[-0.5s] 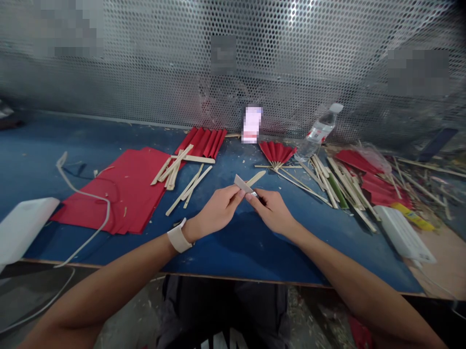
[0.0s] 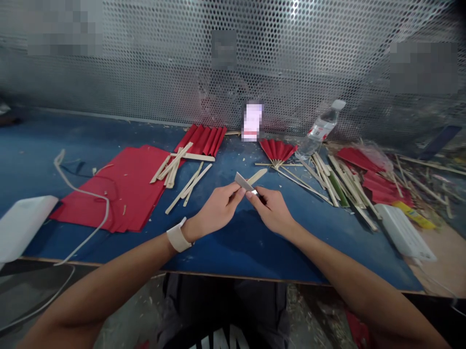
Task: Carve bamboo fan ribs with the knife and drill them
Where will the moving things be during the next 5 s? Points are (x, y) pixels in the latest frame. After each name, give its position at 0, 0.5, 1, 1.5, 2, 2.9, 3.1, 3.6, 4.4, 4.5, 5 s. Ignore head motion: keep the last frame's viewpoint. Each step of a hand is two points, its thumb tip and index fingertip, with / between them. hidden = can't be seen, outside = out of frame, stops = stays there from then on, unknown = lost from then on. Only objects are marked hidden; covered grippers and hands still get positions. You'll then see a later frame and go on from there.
knife with red and black handle: (249, 187) (249, 187) (250, 190) (252, 194) (257, 191) (329, 165) (305, 174) (306, 176) (289, 183) (277, 190) (264, 194)
wide bamboo rib with tapered tip: (250, 181) (247, 181) (240, 181) (231, 176) (239, 181) (305, 162) (305, 165) stops
narrow bamboo strip: (301, 184) (301, 184) (301, 184) (301, 184) (301, 184) (301, 184) (301, 184) (301, 187) (277, 190) (264, 197) (253, 200)
left hand: (246, 188)/(239, 202) (246, 188)/(241, 202) (236, 188)/(250, 181) (234, 178)/(238, 166) (240, 177)/(239, 166) (237, 188)/(241, 184) (238, 191)/(241, 187) (239, 192)/(241, 188) (245, 191)/(245, 184) (248, 189)/(250, 185) (248, 187)/(246, 193)
right hand: (245, 191)/(259, 205) (246, 191)/(260, 204) (247, 195)/(261, 206) (246, 200)/(258, 207) (242, 202)/(249, 198) (315, 171)/(324, 170) (297, 181)/(302, 181) (296, 183)/(299, 184) (273, 190)/(276, 191) (261, 198)/(265, 199) (251, 213)/(255, 207)

